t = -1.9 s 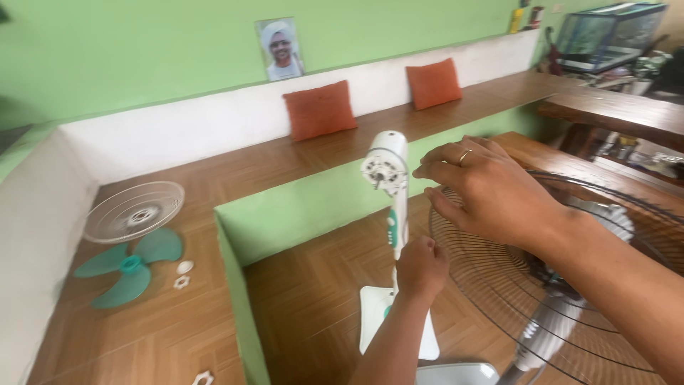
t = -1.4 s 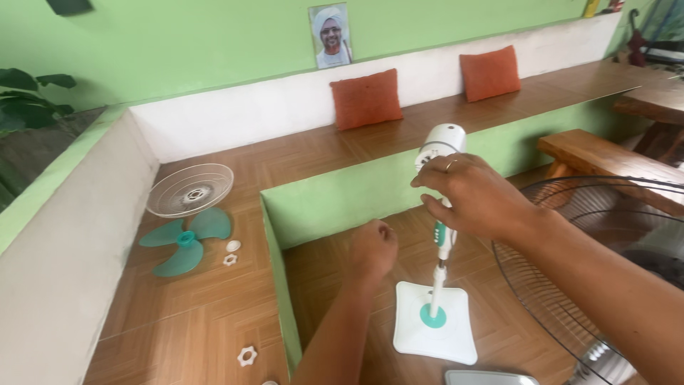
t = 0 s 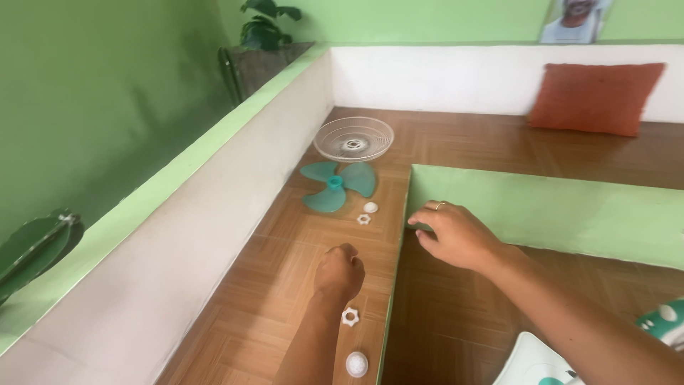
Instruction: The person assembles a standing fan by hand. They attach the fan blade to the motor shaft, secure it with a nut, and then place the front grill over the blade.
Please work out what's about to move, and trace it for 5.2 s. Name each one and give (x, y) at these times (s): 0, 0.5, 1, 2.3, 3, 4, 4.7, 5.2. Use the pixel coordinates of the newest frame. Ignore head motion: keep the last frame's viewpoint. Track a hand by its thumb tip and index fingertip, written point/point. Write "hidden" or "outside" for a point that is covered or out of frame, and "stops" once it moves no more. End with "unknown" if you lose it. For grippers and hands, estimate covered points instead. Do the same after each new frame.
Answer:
white star-shaped plastic lock nut: (351, 317) (351, 317) (351, 317) (351, 317) (350, 307) (391, 265) (450, 226) (491, 210)
left hand: (354, 260)/(352, 253) (363, 278)/(353, 250) (372, 301)/(361, 275) (347, 315)/(339, 310) (339, 338)/(333, 315) (374, 300)/(371, 284) (423, 262)/(418, 247) (449, 253)/(449, 233)
right hand: (421, 235)/(413, 224) (391, 249)/(384, 241) (387, 276)/(381, 270) (373, 293)/(367, 286) (365, 325)/(346, 299) (398, 285)/(388, 261) (452, 246)/(444, 222) (492, 232)/(482, 206)

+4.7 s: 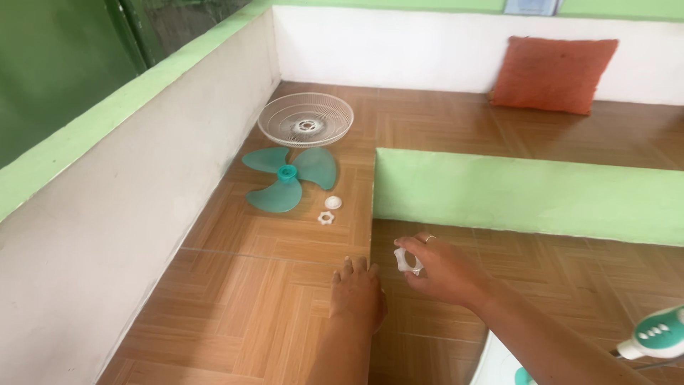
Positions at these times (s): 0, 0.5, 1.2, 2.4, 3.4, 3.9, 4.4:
white star-shaped plastic lock nut: (408, 261) (454, 241) (552, 222) outside hidden hidden hidden
left hand: (378, 293)/(370, 273) (406, 280)/(405, 253) (484, 254)/(478, 239) outside outside outside outside
right hand: (411, 274)/(399, 244) (456, 256)/(441, 224) (546, 239)/(531, 198) outside outside unknown

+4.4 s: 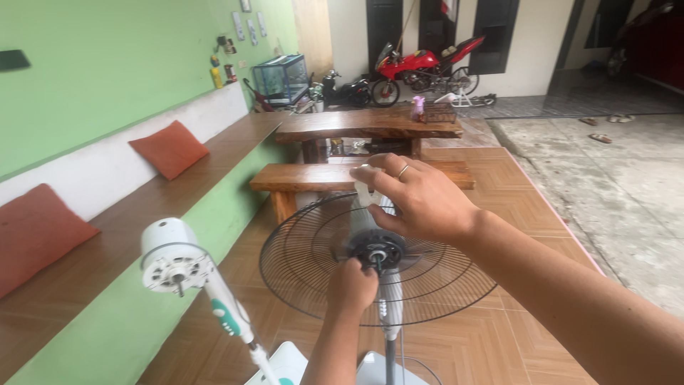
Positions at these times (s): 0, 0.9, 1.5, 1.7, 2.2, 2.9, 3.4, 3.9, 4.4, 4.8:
white star-shaped plastic lock nut: (367, 190) (401, 188) (403, 180) (401, 174) (407, 173) (409, 172) (404, 248) (396, 262) (402, 250) (401, 249)
black wire fan grill: (378, 255) (382, 248) (383, 245) (383, 243) (384, 242) (386, 237) (388, 236) (391, 235) (393, 231) (394, 229)
left hand: (371, 268)/(360, 269) (382, 251)/(388, 263) (385, 255)/(393, 263) (385, 254)/(391, 264) (392, 255)/(394, 262) (393, 250)/(398, 263) (396, 249)/(402, 257) (400, 246)/(404, 255) stops
right hand: (372, 210)/(356, 171) (405, 196)/(389, 174) (411, 182)/(391, 167) (404, 176)/(389, 162) (408, 178)/(393, 159) (401, 175)/(400, 150) (408, 258)/(405, 227) (408, 264)/(405, 254) (417, 261)/(410, 257) (416, 270)/(410, 248)

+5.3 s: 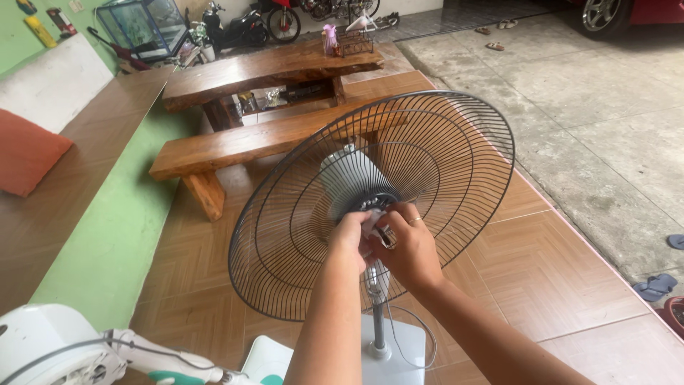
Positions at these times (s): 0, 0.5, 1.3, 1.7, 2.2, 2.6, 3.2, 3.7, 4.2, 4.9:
white star-shaped plastic lock nut: (376, 224) (377, 221) (379, 221) (379, 221) (380, 221) (381, 224) (381, 233) (383, 231) (390, 223) (387, 220)
black wire fan grill: (372, 207) (375, 202) (380, 206) (384, 207) (384, 214) (384, 217) (385, 225) (386, 226) (388, 217) (385, 214)
left hand: (367, 214)/(375, 216) (367, 211)/(378, 218) (368, 218)/(372, 231) (390, 169)/(425, 144) (346, 138)/(348, 130) (338, 143)/(348, 134) (338, 147)/(336, 144) (335, 143)/(339, 138) (339, 138)/(342, 132) (340, 136)/(343, 131)
right hand: (373, 240)/(383, 224) (376, 231)/(384, 211) (378, 229)/(383, 209) (376, 220)/(380, 199) (373, 233)/(385, 212) (375, 238)/(385, 216) (374, 243)/(386, 223) (374, 241)/(391, 222) (380, 227)/(402, 212) (387, 211)/(401, 214)

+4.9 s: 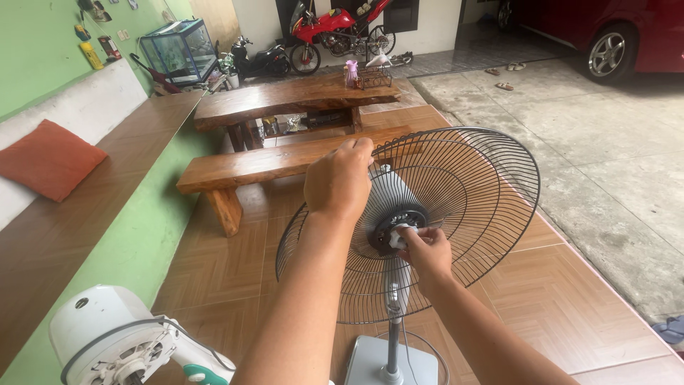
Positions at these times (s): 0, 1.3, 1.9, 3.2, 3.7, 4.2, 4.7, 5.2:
right hand: (401, 228)/(414, 232) (394, 251)/(398, 231) (392, 241)/(419, 229) (389, 251)/(407, 223) (396, 241)/(405, 220) (398, 241)/(402, 223) (402, 243)/(398, 223) (393, 233)/(413, 216)

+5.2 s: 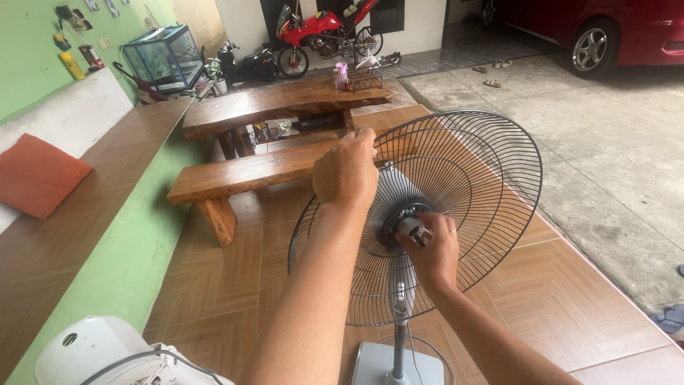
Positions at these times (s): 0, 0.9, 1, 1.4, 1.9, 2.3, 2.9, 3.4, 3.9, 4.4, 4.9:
right hand: (400, 235)/(421, 217) (400, 242)/(410, 225) (401, 244)/(410, 226) (399, 241)/(408, 225) (403, 242)/(408, 222) (411, 245)/(400, 233) (404, 245)/(397, 228) (403, 247)/(413, 220) (398, 245)/(424, 224) (397, 239)/(424, 243) (428, 229)/(414, 258)

